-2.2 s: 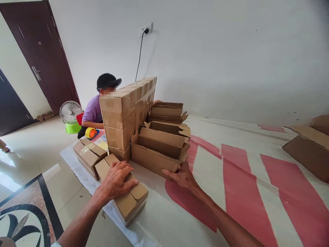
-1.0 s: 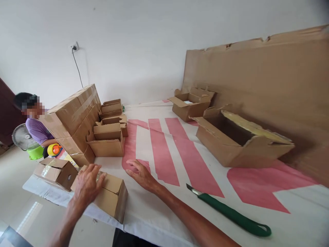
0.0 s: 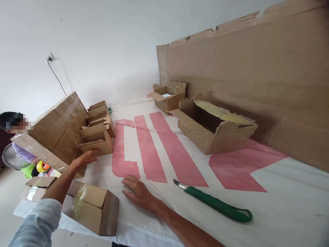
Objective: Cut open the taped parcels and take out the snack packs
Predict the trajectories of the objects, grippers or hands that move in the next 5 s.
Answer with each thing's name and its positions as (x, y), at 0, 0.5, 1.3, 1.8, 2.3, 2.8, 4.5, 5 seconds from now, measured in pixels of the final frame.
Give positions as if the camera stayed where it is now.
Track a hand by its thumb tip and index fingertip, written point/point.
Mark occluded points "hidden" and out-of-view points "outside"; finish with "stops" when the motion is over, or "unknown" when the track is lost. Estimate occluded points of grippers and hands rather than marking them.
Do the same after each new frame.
small taped cardboard parcel: (91, 207) (95, 203) (132, 203) (131, 201) (133, 201) stops
green utility knife: (214, 202) (214, 202) (214, 202) (214, 202) (214, 202) (204, 195) hidden hidden
left hand: (99, 159)/(99, 153) (69, 190)/(72, 182) (89, 215)/(94, 201) (90, 222)/(90, 214) (91, 221)/(92, 213) (92, 218)/(95, 209) (94, 217)/(98, 210) (92, 216)/(98, 212)
right hand: (125, 191)/(120, 185) (120, 207)/(114, 185) (147, 196)/(139, 182) (143, 191)/(137, 180) (149, 198)/(141, 189) (185, 196)/(186, 190) unknown

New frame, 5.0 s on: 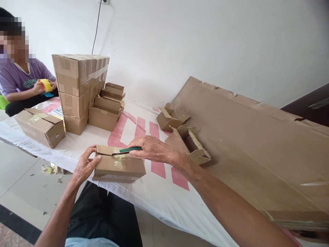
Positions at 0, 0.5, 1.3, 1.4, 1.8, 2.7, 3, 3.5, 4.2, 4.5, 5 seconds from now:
small taped cardboard parcel: (119, 164) (119, 164) (122, 164) (123, 163) (134, 166) (137, 167) (136, 164) (136, 160) (130, 166) (126, 164) (121, 172)
green utility knife: hidden hidden (161, 152) (168, 151) (157, 174) (164, 182) stops
green and white snack pack: hidden hidden hidden hidden hidden (122, 168) (122, 168) (122, 168) (122, 168) (122, 168) (113, 169)
left hand: (101, 155)/(100, 155) (101, 154)/(100, 154) (101, 154)/(100, 151) (102, 153)/(101, 151) (99, 151)/(101, 149) (104, 174)/(101, 136) (104, 181)/(103, 139) (105, 173)/(105, 139) (106, 156)/(104, 141) (95, 150)/(100, 140) (105, 175)/(93, 151)

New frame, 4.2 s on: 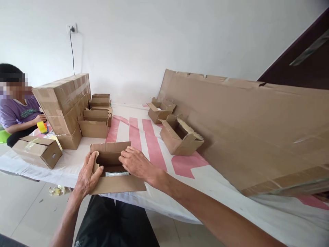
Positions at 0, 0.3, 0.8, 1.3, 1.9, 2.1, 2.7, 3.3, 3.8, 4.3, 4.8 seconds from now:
small taped cardboard parcel: (115, 171) (111, 170) (109, 178) (110, 176) (117, 173) stops
green and white snack pack: (117, 174) (117, 174) (111, 177) (112, 175) (110, 153) (109, 148) (106, 138) (103, 129) stops
left hand: (100, 166)/(96, 152) (88, 163)/(92, 152) (102, 185)/(89, 164) (102, 180)/(91, 160) (102, 163)/(101, 146) (103, 157)/(103, 146) (109, 150)/(108, 143) (107, 140)/(105, 136) (105, 141)/(104, 139) (105, 142)/(104, 140) (106, 144)/(105, 139)
right hand: (126, 160)/(123, 165) (133, 159)/(130, 161) (122, 178)/(119, 178) (120, 179)/(117, 176) (115, 159)/(109, 150) (114, 149)/(110, 140) (105, 144)/(102, 138) (103, 131)/(100, 122) (101, 136)/(100, 124) (101, 138)/(101, 124) (102, 139)/(102, 122)

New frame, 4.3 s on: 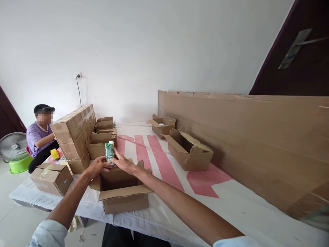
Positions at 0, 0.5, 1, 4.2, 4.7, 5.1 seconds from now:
small taped cardboard parcel: (124, 191) (124, 191) (124, 191) (123, 194) (119, 207) (118, 212)
green and white snack pack: (110, 152) (110, 153) (110, 151) (105, 157) stops
left hand: (113, 163)/(112, 161) (114, 165)/(113, 160) (114, 164)/(113, 157) (121, 196)/(114, 180) (119, 207)/(106, 178) (120, 216)/(105, 183)

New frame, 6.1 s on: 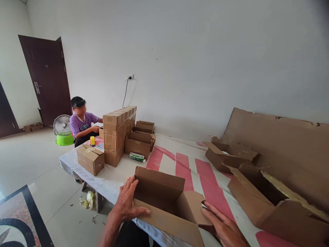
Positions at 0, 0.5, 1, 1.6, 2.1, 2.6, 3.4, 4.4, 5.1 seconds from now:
small taped cardboard parcel: (164, 204) (163, 203) (162, 202) (164, 190) (153, 176) (139, 153) (141, 148) (141, 152) (141, 152)
left hand: (153, 215)/(140, 180) (152, 213)/(139, 180) (149, 207)/(137, 177) (128, 187)/(124, 176) (134, 186)/(131, 180) (132, 166)/(128, 164) (138, 163)/(136, 163) (124, 193)/(125, 189) (92, 146)/(84, 144)
right hand: (200, 205)/(197, 200) (196, 206)/(190, 199) (194, 205)/(190, 197) (203, 210)/(190, 201) (167, 198)/(164, 188) unknown

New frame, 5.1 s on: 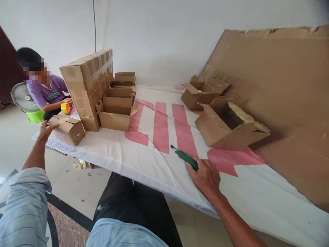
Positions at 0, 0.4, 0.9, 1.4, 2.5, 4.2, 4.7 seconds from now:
green utility knife: (186, 158) (186, 157) (186, 156) (194, 160) (157, 140) (132, 135) (135, 137)
small taped cardboard parcel: (67, 129) (81, 136) (115, 150) (127, 153) (129, 155) stops
left hand: (60, 122)/(51, 123) (74, 133)/(64, 129) (102, 147)/(95, 141) (106, 145)/(104, 148) (110, 146)/(108, 146) (111, 145)/(108, 147) (113, 144)/(110, 146)
right hand: (188, 163)/(190, 162) (189, 162)/(190, 160) (182, 157)/(184, 151) (164, 156)/(161, 150) (163, 141)/(161, 145) (136, 135)/(145, 140) (139, 136)/(150, 141)

